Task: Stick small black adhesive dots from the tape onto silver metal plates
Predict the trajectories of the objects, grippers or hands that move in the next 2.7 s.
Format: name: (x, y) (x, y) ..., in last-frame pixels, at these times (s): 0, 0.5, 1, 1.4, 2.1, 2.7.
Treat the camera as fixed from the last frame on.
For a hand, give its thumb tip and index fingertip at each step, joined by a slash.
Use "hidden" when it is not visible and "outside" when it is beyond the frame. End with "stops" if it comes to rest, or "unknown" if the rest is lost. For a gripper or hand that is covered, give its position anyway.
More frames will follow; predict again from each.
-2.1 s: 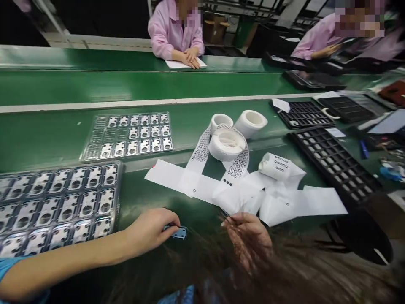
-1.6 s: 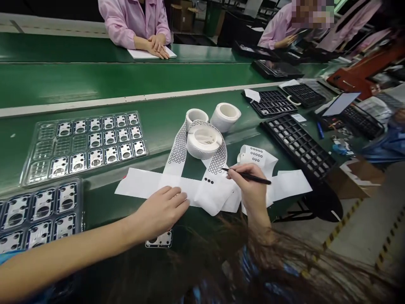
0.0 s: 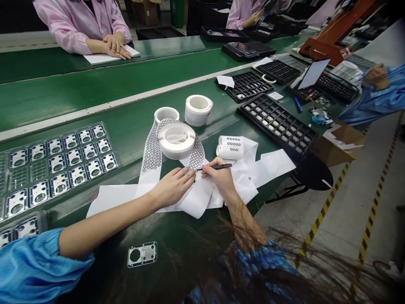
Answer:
silver metal plate: (142, 254) (142, 254) (142, 254) (151, 254) (151, 259) (153, 259)
black tweezers: (215, 167) (215, 168) (231, 224) (181, 254) (174, 255) (176, 254)
left hand: (188, 184)/(193, 177) (188, 184)/(194, 177) (165, 208)/(174, 197) (144, 292)/(152, 266) (146, 295)/(153, 265) (146, 296)/(156, 266)
right hand: (202, 165)/(209, 168) (202, 166)/(209, 169) (206, 212)/(217, 219) (163, 253)/(171, 257) (160, 254)/(165, 257) (161, 258)/(164, 256)

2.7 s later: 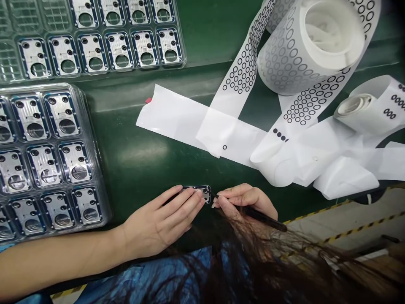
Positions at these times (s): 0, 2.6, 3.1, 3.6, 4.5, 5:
silver metal plate: (197, 194) (198, 195) (199, 195) (198, 195) (193, 190) (187, 192)
black tweezers: (249, 211) hidden hidden (228, 206) (260, 212) (328, 83)
left hand: (189, 221)/(203, 203) (187, 222)/(202, 204) (186, 222)/(202, 204) (186, 221)/(202, 203) (189, 215)/(203, 202) (226, 92)/(235, 88)

